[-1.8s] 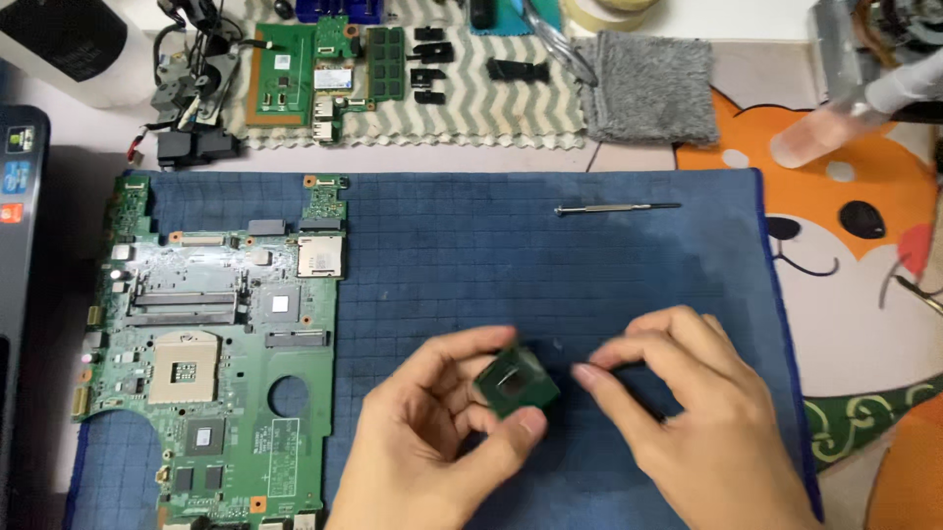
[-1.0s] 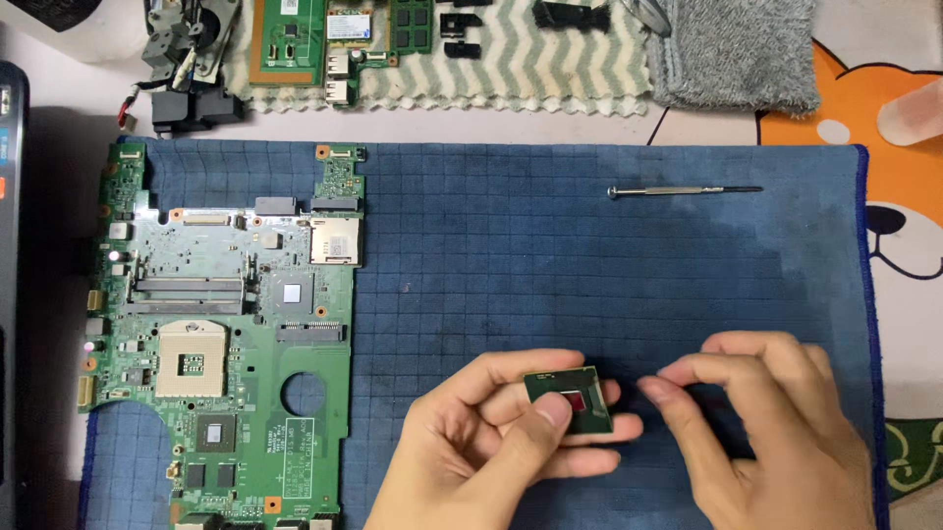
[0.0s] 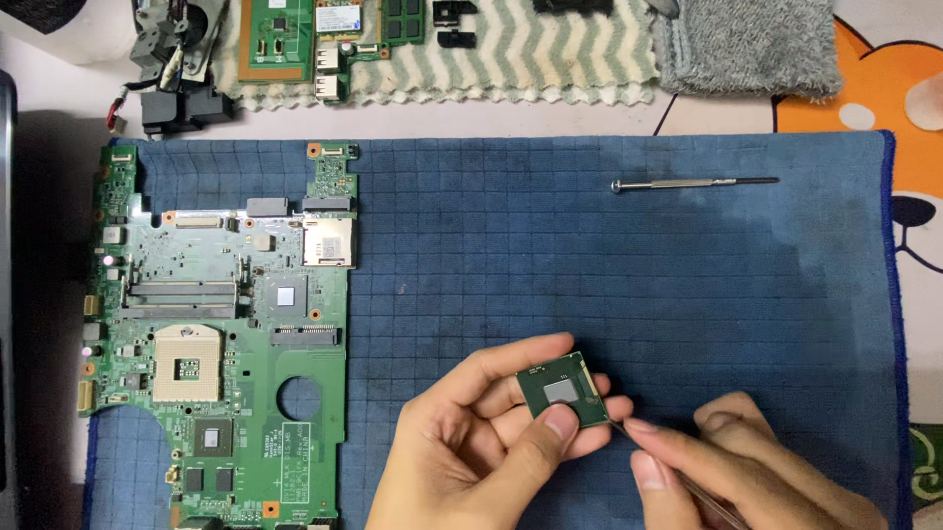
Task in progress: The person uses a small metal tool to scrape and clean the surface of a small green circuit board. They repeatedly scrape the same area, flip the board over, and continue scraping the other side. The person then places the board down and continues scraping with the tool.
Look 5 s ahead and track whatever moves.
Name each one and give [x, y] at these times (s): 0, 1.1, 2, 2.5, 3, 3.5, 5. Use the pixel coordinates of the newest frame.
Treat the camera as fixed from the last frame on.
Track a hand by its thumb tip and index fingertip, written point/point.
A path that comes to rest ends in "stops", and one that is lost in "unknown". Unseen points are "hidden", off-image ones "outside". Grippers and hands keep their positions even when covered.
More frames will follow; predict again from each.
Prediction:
thin metal scraping tool: [687, 481] [610, 421] [610, 415] [600, 406] [605, 403] [611, 401] [604, 394]
left hand: [571, 421]/[574, 348] [579, 431]/[572, 349] [537, 393]/[570, 349] [574, 423]/[572, 350] [574, 414]/[569, 348] stops
right hand: [651, 438]/[633, 414] [651, 433]/[622, 408] [653, 437]/[618, 411] [643, 419]/[611, 411] [654, 414]/[620, 412] [652, 409]/[618, 400] [637, 412]/[609, 392]

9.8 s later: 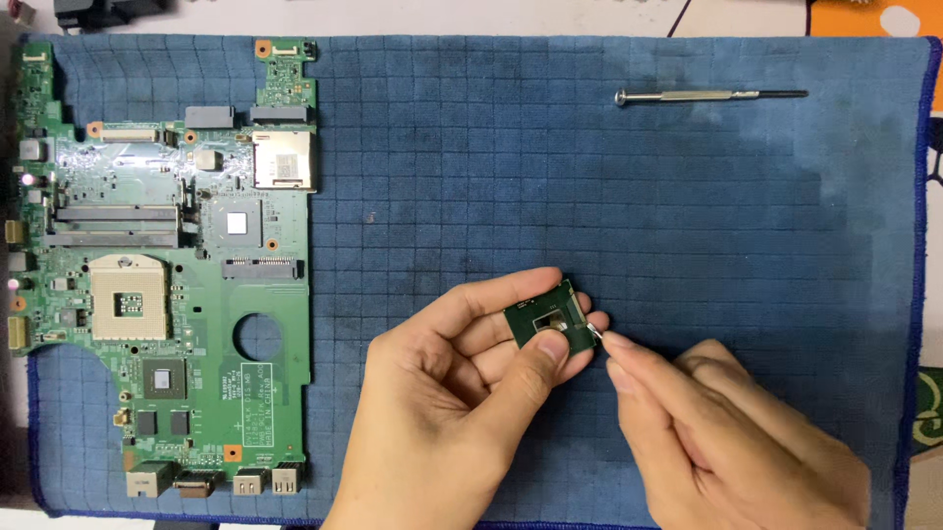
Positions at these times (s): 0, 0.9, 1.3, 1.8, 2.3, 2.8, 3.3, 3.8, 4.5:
right hand: [634, 359]/[604, 329] [620, 373]/[599, 327] [640, 363]/[608, 325] [637, 358]/[606, 339] [631, 351]/[600, 340] stops

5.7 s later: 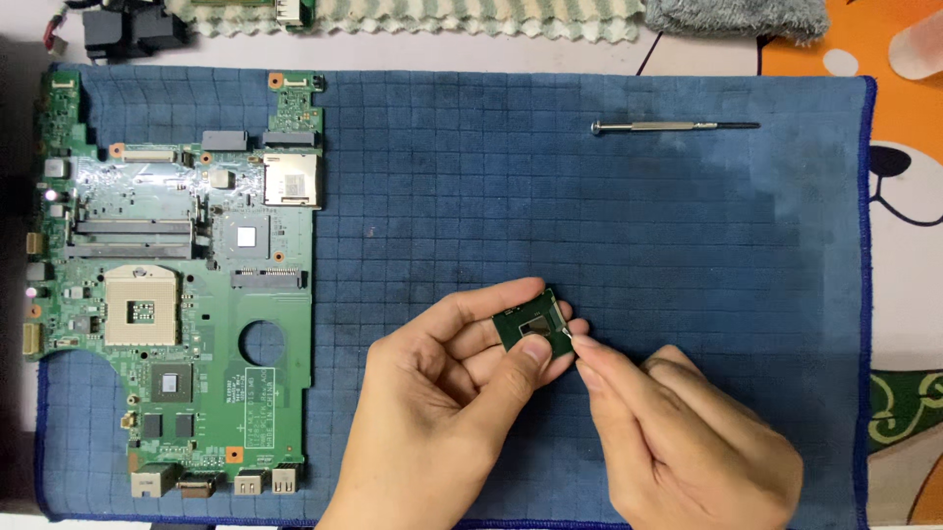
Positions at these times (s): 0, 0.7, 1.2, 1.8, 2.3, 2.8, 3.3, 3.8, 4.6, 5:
small green CPU chip: [533, 325] [534, 327] [532, 327] [534, 327] [535, 326] [527, 339] [568, 359] [581, 391] [596, 399] [594, 409]
thin metal scraping tool: [567, 333] [568, 337] [565, 336] [573, 334] [570, 333] [684, 310] [661, 342] [661, 342] [677, 329] [670, 339]
left hand: [546, 349]/[548, 292] [546, 349]/[549, 292] [546, 349]/[548, 292] [546, 349]/[548, 292] [543, 347]/[548, 292] [549, 361]/[532, 308] [572, 385]/[518, 349] [599, 386]/[590, 375] [576, 407]/[588, 360] [586, 413]/[593, 378]
right hand: [594, 346]/[588, 339] [597, 355]/[586, 339] [596, 354]/[584, 338] [607, 349]/[596, 338] [610, 350]/[591, 335] [700, 348]/[657, 374] [595, 373]/[599, 388] [607, 383]/[623, 422] [619, 378]/[629, 412] [611, 387]/[625, 425]

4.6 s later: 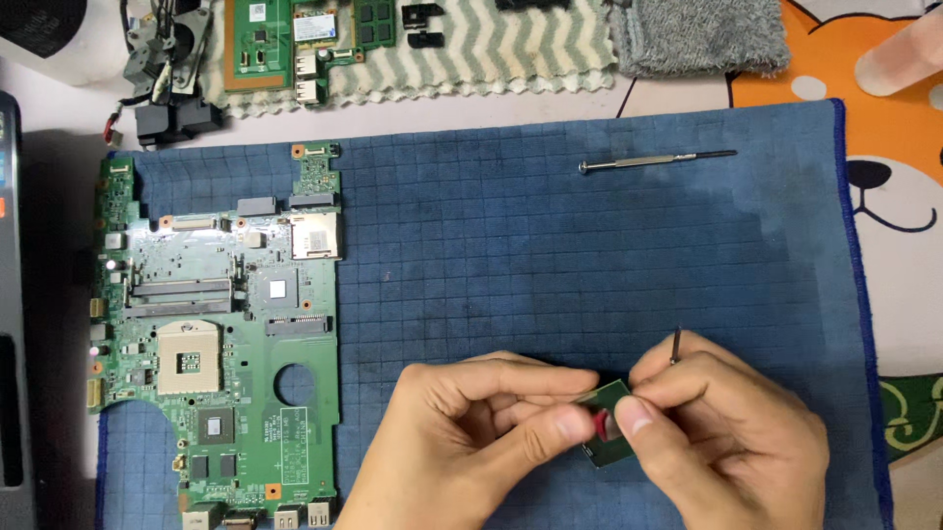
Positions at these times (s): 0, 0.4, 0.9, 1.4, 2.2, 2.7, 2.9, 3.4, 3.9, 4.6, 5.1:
small green CPU chip: [604, 421] [603, 431] [598, 429] [598, 439] [593, 434] [593, 437] [590, 431] [591, 426] [594, 448] [593, 426] [585, 429]
thin metal scraping tool: [675, 350] [669, 360] [670, 360] [666, 373] [662, 366] [666, 370] [665, 365] [669, 360] [666, 373] [671, 357] [662, 364]
left hand: [586, 430]/[594, 385] [594, 435]/[599, 401] [584, 421]/[599, 396] [598, 435]/[594, 422] [583, 419]/[598, 418] [590, 424]/[600, 408] [588, 416]/[603, 407] [575, 417]/[606, 399] [594, 432]/[594, 421] [581, 435]/[599, 393] [582, 425]/[604, 410]
right hand: [625, 400]/[638, 432] [618, 409]/[635, 445] [616, 409]/[625, 440] [606, 418]/[621, 441] [608, 414]/[614, 438] [604, 416]/[614, 432] [603, 407]/[609, 428] [607, 409]/[615, 431] [599, 420]/[614, 441] [615, 408]/[624, 435] [605, 413]/[613, 435]

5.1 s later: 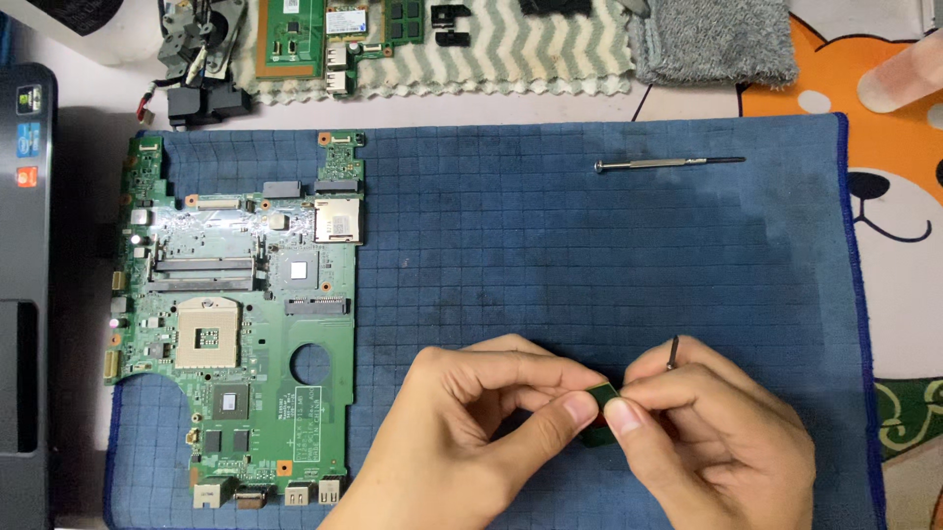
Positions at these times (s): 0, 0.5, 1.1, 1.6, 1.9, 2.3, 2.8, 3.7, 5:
small green CPU chip: [597, 414] [606, 392] [602, 369] [603, 384] [610, 371] [612, 370] [611, 368] [608, 367] [617, 250]
thin metal scraping tool: [672, 355] [692, 332] [674, 317] [680, 329] [690, 317] [701, 316] [690, 323] [692, 321] [670, 208]
left hand: [596, 407]/[617, 394] [617, 469]/[608, 364] [602, 383]/[604, 360] [602, 387]/[612, 369] [604, 378]/[627, 367] [642, 426]/[633, 344] [599, 375]/[620, 359] [593, 372]/[619, 362] [609, 256]/[620, 251]
right hand: [615, 401]/[621, 422] [640, 379]/[634, 390] [616, 382]/[614, 377] [616, 380]/[612, 367] [625, 371]/[626, 365] [638, 368]/[634, 359] [624, 375]/[623, 368] [621, 371]/[620, 362] [627, 268]/[630, 261]

